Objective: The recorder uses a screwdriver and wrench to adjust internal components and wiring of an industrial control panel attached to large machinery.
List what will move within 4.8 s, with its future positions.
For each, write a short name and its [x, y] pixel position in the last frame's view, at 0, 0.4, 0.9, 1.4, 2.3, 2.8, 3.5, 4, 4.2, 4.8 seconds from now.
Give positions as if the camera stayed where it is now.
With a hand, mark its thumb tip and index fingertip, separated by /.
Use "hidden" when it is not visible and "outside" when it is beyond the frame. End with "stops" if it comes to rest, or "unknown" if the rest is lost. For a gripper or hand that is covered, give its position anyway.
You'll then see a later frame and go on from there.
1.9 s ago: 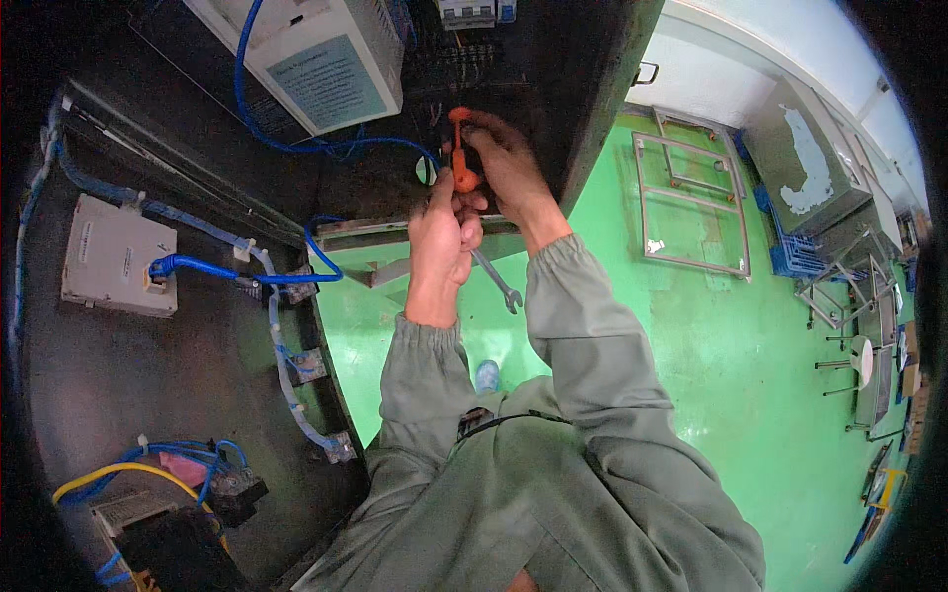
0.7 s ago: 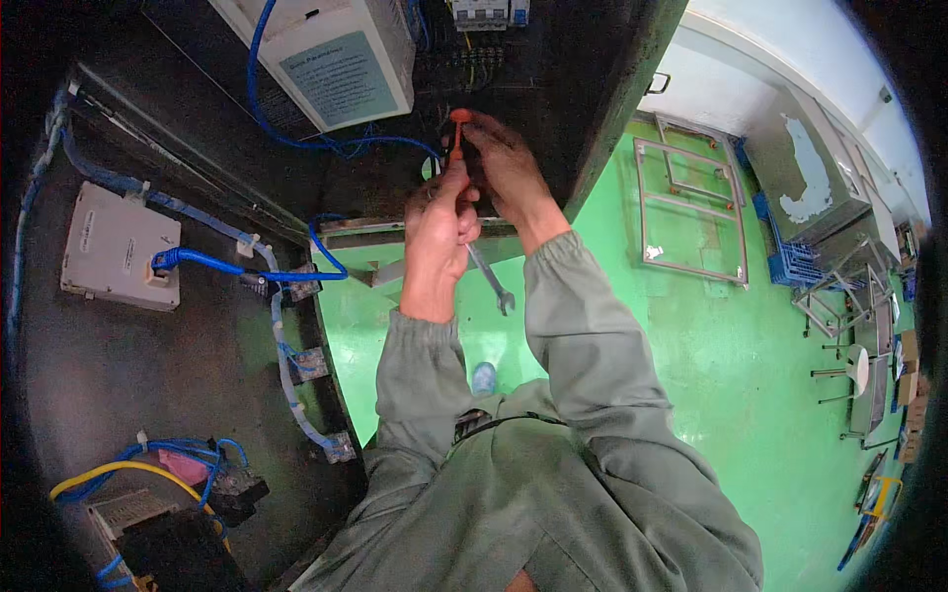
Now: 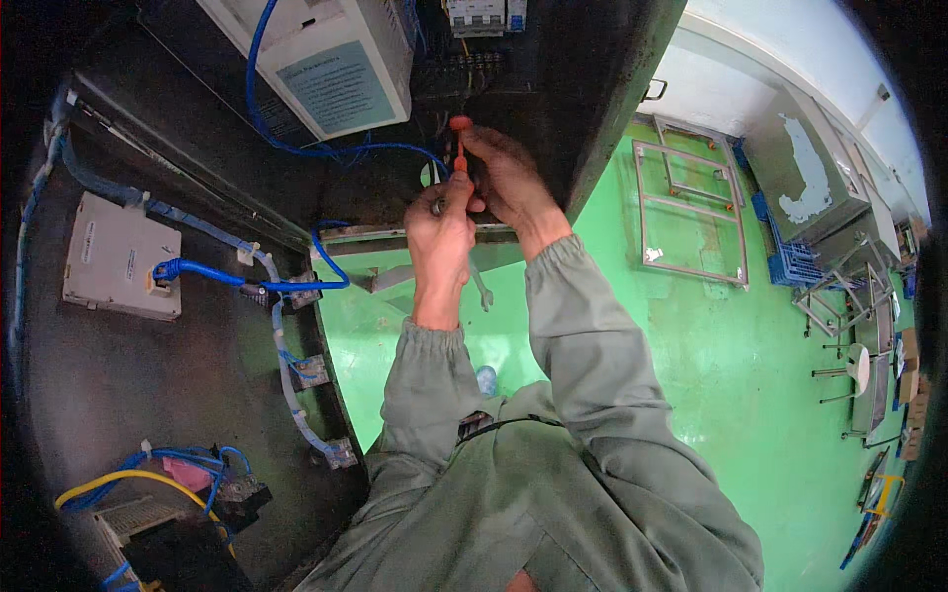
orange and black screwdriver: [461, 152] [452, 162] [447, 158] [446, 159] [450, 152] [458, 151] [442, 158] [448, 155] [450, 157] [440, 156]
silver combination wrench: [472, 266] [470, 272] [467, 268] [454, 271] [447, 258] [457, 259] [446, 263] [447, 265] [447, 270] [439, 269]
left hand: [461, 175]/[471, 191] [449, 182]/[465, 196] [443, 177]/[453, 192] [450, 175]/[457, 187] [472, 179]/[456, 183] [480, 179]/[461, 177] [472, 180]/[439, 175] stops

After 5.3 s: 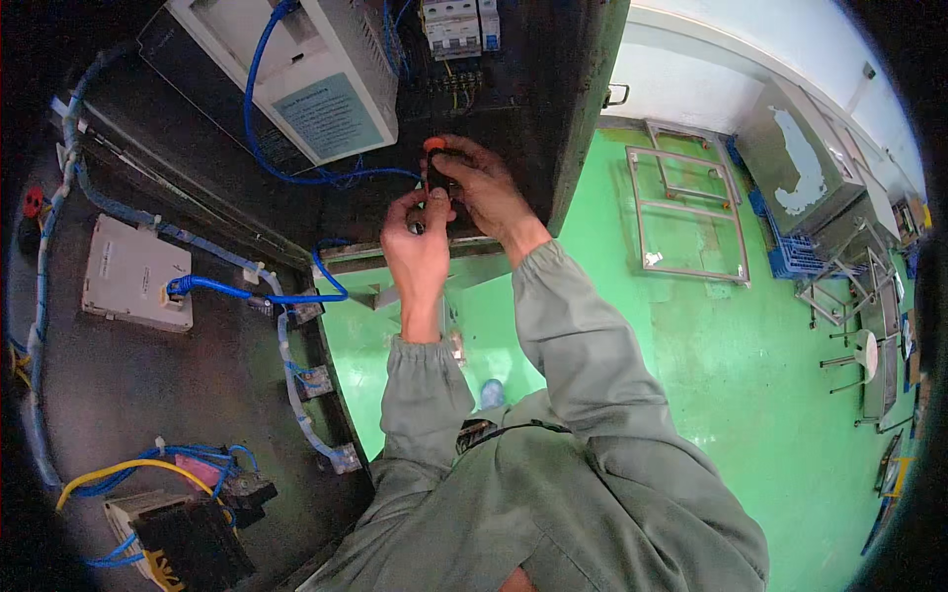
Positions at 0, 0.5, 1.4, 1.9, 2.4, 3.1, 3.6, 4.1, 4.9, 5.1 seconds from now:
orange and black screwdriver: [432, 172] [427, 168] [425, 172] [430, 168] [431, 174] [399, 178] [398, 176] stops
left hand: [441, 196]/[435, 198] [450, 196]/[437, 203] [436, 194]/[439, 199] [438, 193]/[439, 203] [441, 201]/[430, 209] [411, 204]/[409, 213] [404, 204]/[406, 211] [401, 202]/[400, 213] [396, 203]/[402, 211] [391, 202]/[401, 208]
right hand: [442, 160]/[434, 146] [441, 163]/[437, 147] [438, 156]/[427, 145] [436, 156]/[432, 141] [426, 166]/[429, 151] [402, 177]/[397, 160] [399, 176]/[399, 159] [397, 176]/[395, 160] stops

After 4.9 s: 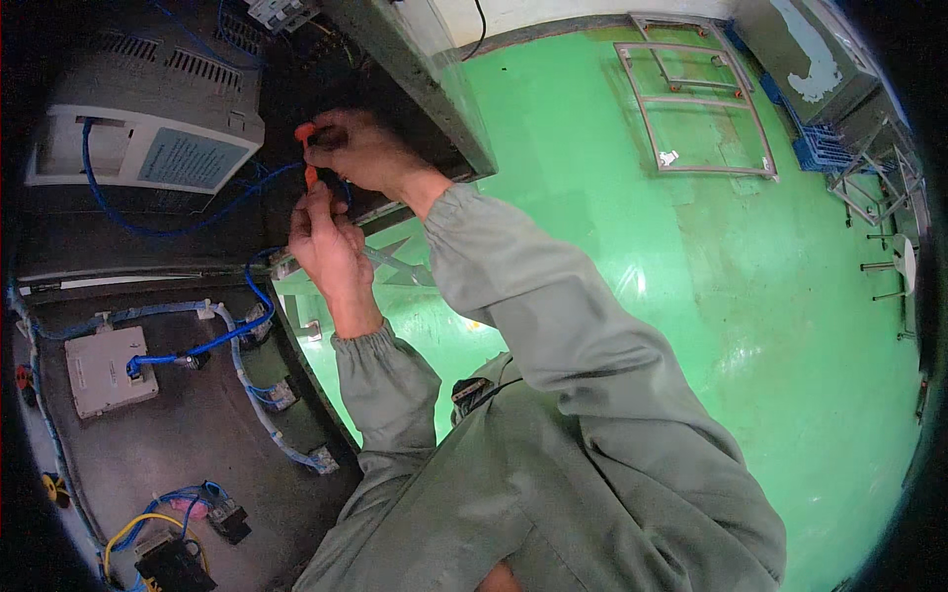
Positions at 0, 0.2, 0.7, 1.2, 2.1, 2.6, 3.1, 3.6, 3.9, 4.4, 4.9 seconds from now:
silver combination wrench: [379, 258] [377, 259] [371, 255] [364, 256] [362, 272] [364, 264] [361, 265] [359, 270] [363, 267] [361, 276] [363, 276]
left hand: [317, 188]/[329, 192] [311, 190]/[326, 190] [295, 200]/[315, 203] [288, 204]/[305, 210] [298, 197]/[317, 200] [307, 191]/[321, 187] [311, 184]/[308, 179] [320, 178]/[320, 182] [332, 179]/[333, 187] [329, 181]/[339, 188] [343, 176]/[328, 191]
right hand: [310, 156]/[306, 140] [307, 159]/[304, 140] [306, 156]/[304, 131] [302, 155]/[306, 129] [297, 172]/[310, 145] [308, 161]/[329, 132] [305, 156]/[319, 131] [311, 142]/[307, 142] [322, 129]/[311, 128] [320, 134]/[319, 125] [317, 139]/[318, 127]

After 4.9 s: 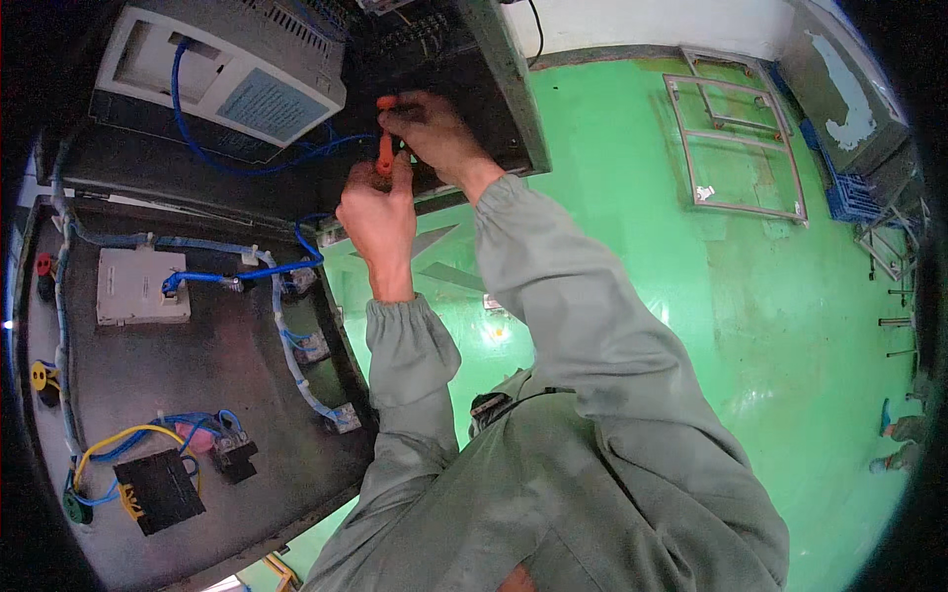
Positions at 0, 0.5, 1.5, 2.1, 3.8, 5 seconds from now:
orange and black screwdriver: [387, 138] [375, 147] [357, 145] [353, 150] [431, 123] [439, 121]
silver combination wrench: [408, 255] [408, 256] [401, 250] [396, 250] [446, 247] [456, 236]
left hand: [405, 158]/[387, 171] [393, 166]/[396, 186] [367, 165]/[382, 181] [361, 163]/[365, 177] [442, 145]/[459, 165] [449, 145]/[465, 156]
right hand: [383, 121]/[384, 111] [366, 133]/[371, 120] [358, 130]/[365, 120] [345, 138]/[361, 126] [432, 111]/[437, 95] [440, 110]/[440, 89]

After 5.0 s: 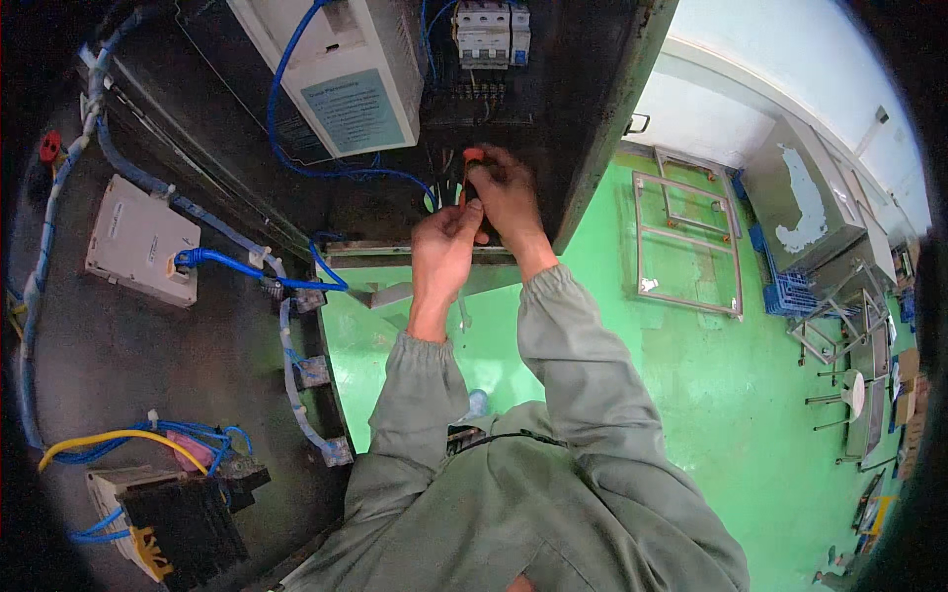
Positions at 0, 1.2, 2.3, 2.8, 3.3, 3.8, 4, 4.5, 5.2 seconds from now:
orange and black screwdriver: [470, 181] [463, 179] [481, 189] [468, 185] [472, 181] [477, 184] [487, 180] stops
silver combination wrench: [459, 290] [457, 282] [473, 286] [487, 286] [501, 286] [492, 300] [487, 300] [497, 299] hidden
left hand: [477, 206]/[483, 219] [451, 193]/[468, 212] [467, 198]/[480, 212] [483, 201]/[474, 223] [455, 192]/[492, 208] [454, 195]/[494, 220] [467, 196]/[494, 219] [478, 199]/[509, 220] [489, 198]/[501, 214]
right hand: [473, 171]/[475, 151] [469, 164]/[467, 153] [492, 167]/[479, 153] [487, 165]/[471, 153] [490, 155]/[478, 152] [493, 163]/[481, 157] [494, 164]/[489, 155] [512, 166]/[496, 153] [510, 162]/[490, 157]

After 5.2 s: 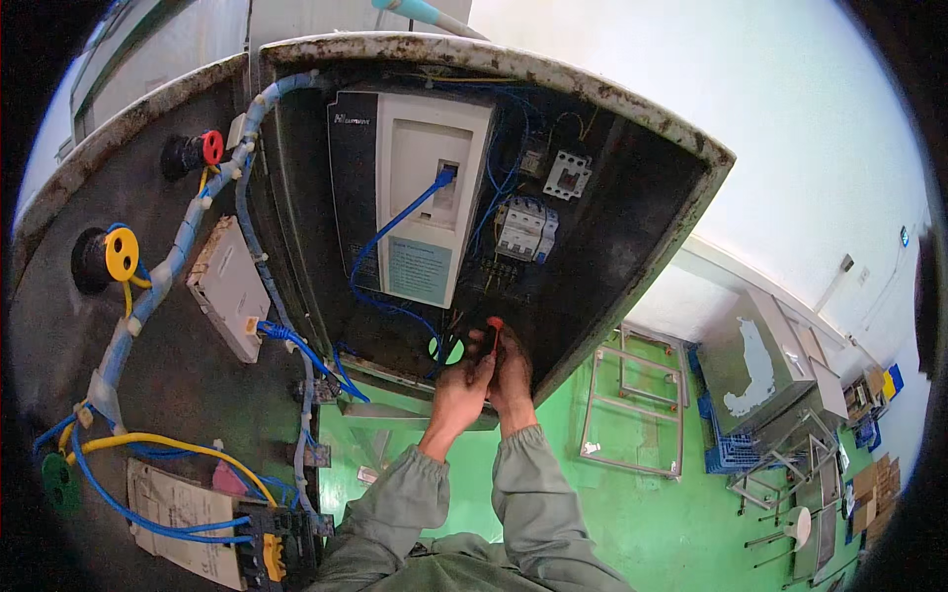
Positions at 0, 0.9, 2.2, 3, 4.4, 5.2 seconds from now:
silver combination wrench: hidden [485, 439] [459, 439] [459, 442] hidden [456, 433]
right hand: [508, 331]/[492, 322] [511, 332]/[500, 319] [500, 329]/[493, 322] [514, 339]/[509, 322] [506, 328]/[498, 321] [500, 313]/[487, 321]

